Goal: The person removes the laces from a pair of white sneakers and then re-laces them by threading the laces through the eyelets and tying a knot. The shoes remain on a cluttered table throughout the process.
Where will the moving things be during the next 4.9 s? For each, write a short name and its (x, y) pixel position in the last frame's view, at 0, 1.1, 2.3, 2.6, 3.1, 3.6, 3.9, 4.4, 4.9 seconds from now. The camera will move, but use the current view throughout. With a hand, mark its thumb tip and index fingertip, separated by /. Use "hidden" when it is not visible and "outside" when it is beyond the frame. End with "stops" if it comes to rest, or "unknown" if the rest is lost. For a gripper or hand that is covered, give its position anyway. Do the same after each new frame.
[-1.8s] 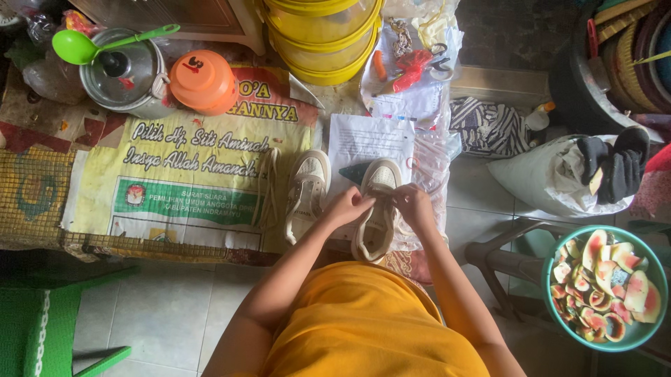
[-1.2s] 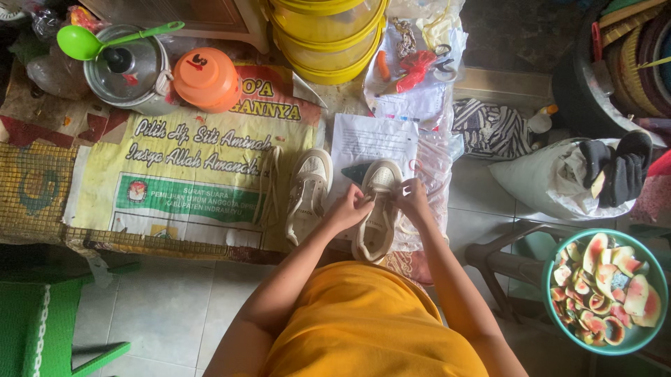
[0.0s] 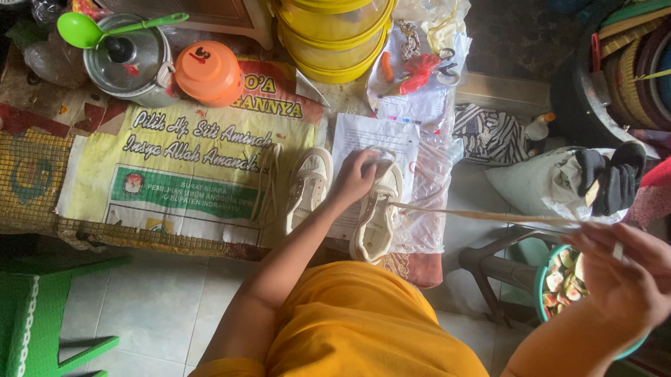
cream shoelace: (472, 214) (378, 189) (383, 187) (383, 187) (379, 191) (379, 199) (369, 221) (372, 236) (372, 236)
left hand: (374, 167)/(374, 156) (373, 219)/(365, 200) (360, 206)/(361, 204) (362, 206)/(361, 204) (373, 205)/(366, 197) (373, 204)/(368, 195) (373, 201)/(369, 192) (372, 201)/(370, 192) (370, 207)/(366, 195)
right hand: (618, 261)/(606, 228) (364, 203)/(358, 196) (372, 214)/(374, 208) (371, 212)/(373, 207) (374, 217)/(374, 215) (372, 257)/(372, 255) (376, 299)/(377, 298) (394, 340)/(398, 338) (422, 368)/(421, 368)

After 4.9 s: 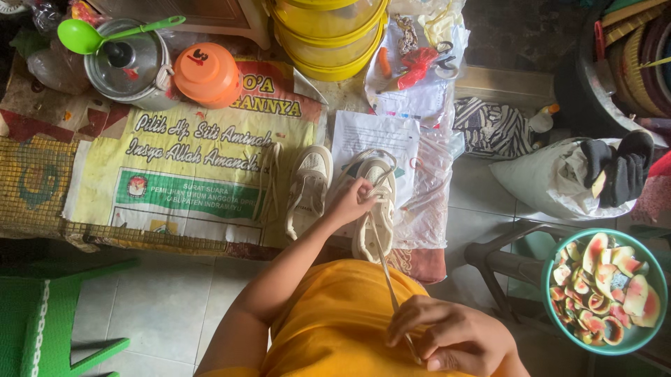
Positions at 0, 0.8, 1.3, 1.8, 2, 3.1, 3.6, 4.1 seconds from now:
cream shoelace: (375, 232) (366, 214) (369, 206) (369, 191) (376, 197) (376, 195) (376, 195) (388, 203)
left hand: (374, 204)/(369, 192) (378, 183)/(379, 179) (399, 155)/(405, 131) (396, 133)/(415, 126) (399, 156)/(416, 148) (386, 203)/(385, 203) (384, 206)/(385, 205) (369, 211)/(361, 196)
right hand: (430, 364)/(429, 363) (386, 229)/(378, 220) (383, 186)/(381, 180) (384, 193)/(384, 176) (380, 213)/(388, 198) (397, 215)/(393, 208) (399, 209)/(392, 203) (416, 201)/(418, 201)

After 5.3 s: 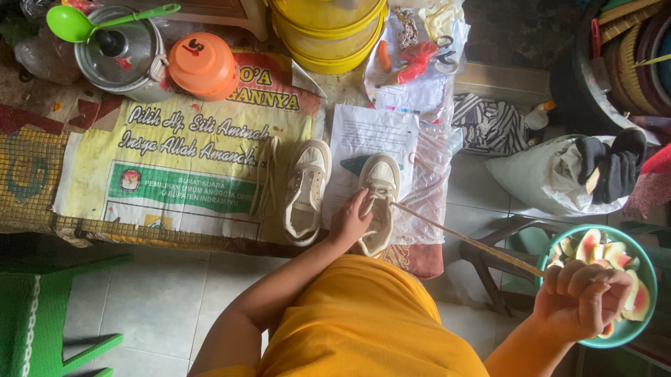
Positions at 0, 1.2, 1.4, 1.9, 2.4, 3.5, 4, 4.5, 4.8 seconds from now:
cream shoelace: (446, 230) (368, 213) (372, 209) (370, 212) (372, 207) (375, 208) (380, 207) (387, 208) (425, 213)
left hand: (369, 210)/(365, 188) (369, 193)/(373, 187) (376, 193)/(381, 193) (375, 199)/(380, 196) (375, 185)/(378, 184) (388, 198)/(374, 195) (380, 199)/(375, 195) (381, 191)/(374, 186) (376, 215)/(367, 200)
right hand: (599, 286)/(592, 283) (398, 209)/(392, 197) (392, 205)/(390, 199) (382, 209)/(387, 197) (386, 195)/(384, 193) (403, 212)/(393, 210) (396, 211)/(392, 210) (408, 208)/(402, 217) (468, 219)/(463, 211)

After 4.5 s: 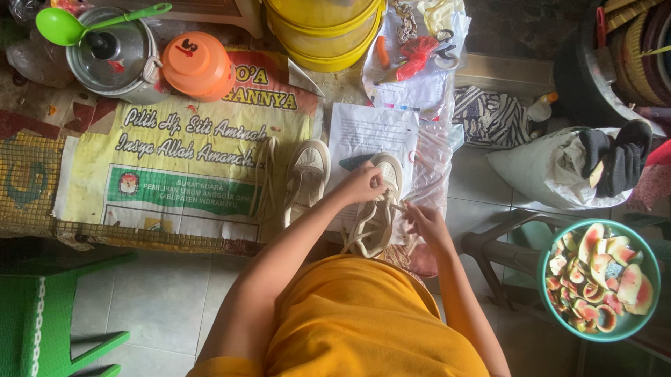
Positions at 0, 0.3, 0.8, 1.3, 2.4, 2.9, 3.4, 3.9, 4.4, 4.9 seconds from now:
cream shoelace: (389, 206) (428, 213) (451, 211) (376, 196) (366, 198) (358, 196) (327, 193) (343, 201) (409, 224) (414, 206)
left hand: (384, 189)/(376, 185) (378, 214)/(369, 199) (364, 205)/(362, 205) (361, 202)/(360, 203) (349, 193)/(349, 191) (304, 167)/(307, 169) (231, 164)/(232, 164) (279, 187)/(278, 192) (430, 231)/(445, 228) (426, 211)/(439, 209)
right hand: (411, 206)/(405, 216) (473, 219)/(467, 211) (611, 250)/(603, 231) (402, 207)/(394, 194) (382, 207)/(383, 193) (391, 196)/(382, 178) (374, 230)/(368, 223) (400, 230)/(396, 217) (451, 237)/(443, 230) (401, 214)/(410, 202)

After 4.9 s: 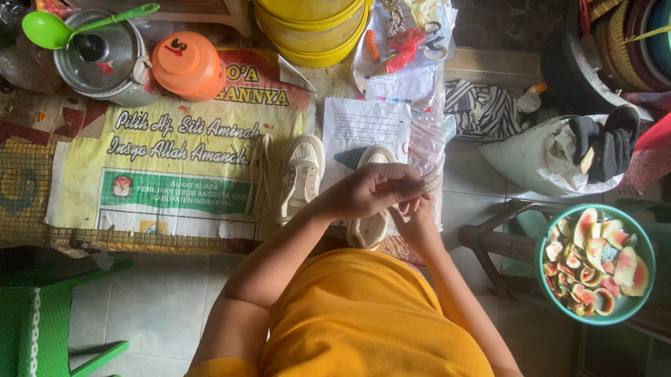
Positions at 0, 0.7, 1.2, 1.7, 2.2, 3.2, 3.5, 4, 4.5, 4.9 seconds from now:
cream shoelace: (404, 194) (374, 192) (368, 192) (368, 191) (381, 198) (416, 215) (405, 205) (368, 194) (364, 194) (361, 194)
left hand: (415, 197)/(427, 195) (374, 196)/(371, 194) (379, 201)/(376, 201) (381, 202)/(376, 201) (364, 212)/(362, 184) (362, 206)/(356, 201) (363, 205)/(359, 202) (359, 202)/(359, 201) (356, 203)/(356, 198) (345, 197)/(341, 195)
right hand: (393, 207)/(402, 194) (392, 207)/(390, 198) (393, 206)/(389, 199) (394, 206)/(389, 198) (419, 188)/(418, 189) (538, 269)/(532, 272) (483, 240)/(474, 236) (371, 201)/(369, 198) (366, 199)/(369, 191) (385, 202)/(382, 185)

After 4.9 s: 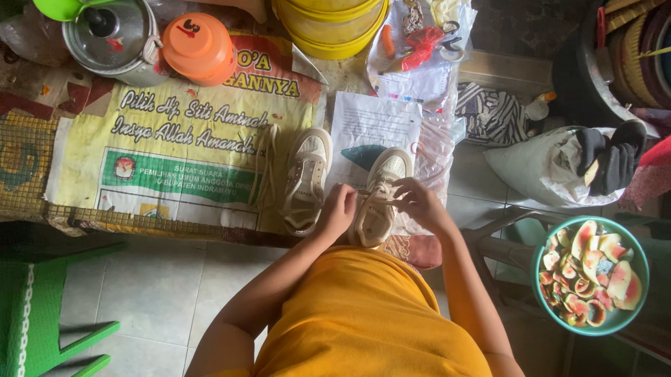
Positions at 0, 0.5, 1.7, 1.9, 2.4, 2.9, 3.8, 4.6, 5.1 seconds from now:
cream shoelace: (372, 193) (360, 195) (382, 200) (404, 198) (394, 200) (377, 193) (370, 195) stops
left hand: (355, 195)/(351, 192) (319, 193)/(316, 189) (365, 217)/(375, 187) (406, 209)/(417, 198) (409, 203)/(415, 196) (390, 205)/(399, 198) (390, 214)/(390, 213) stops
right hand: (395, 203)/(394, 185) (389, 191)/(381, 179) (396, 206)/(382, 200) (406, 214)/(399, 205) (393, 215)/(402, 201) (405, 212)/(401, 204) (407, 209)/(400, 202) (400, 213)/(398, 204) (401, 213)/(399, 203)

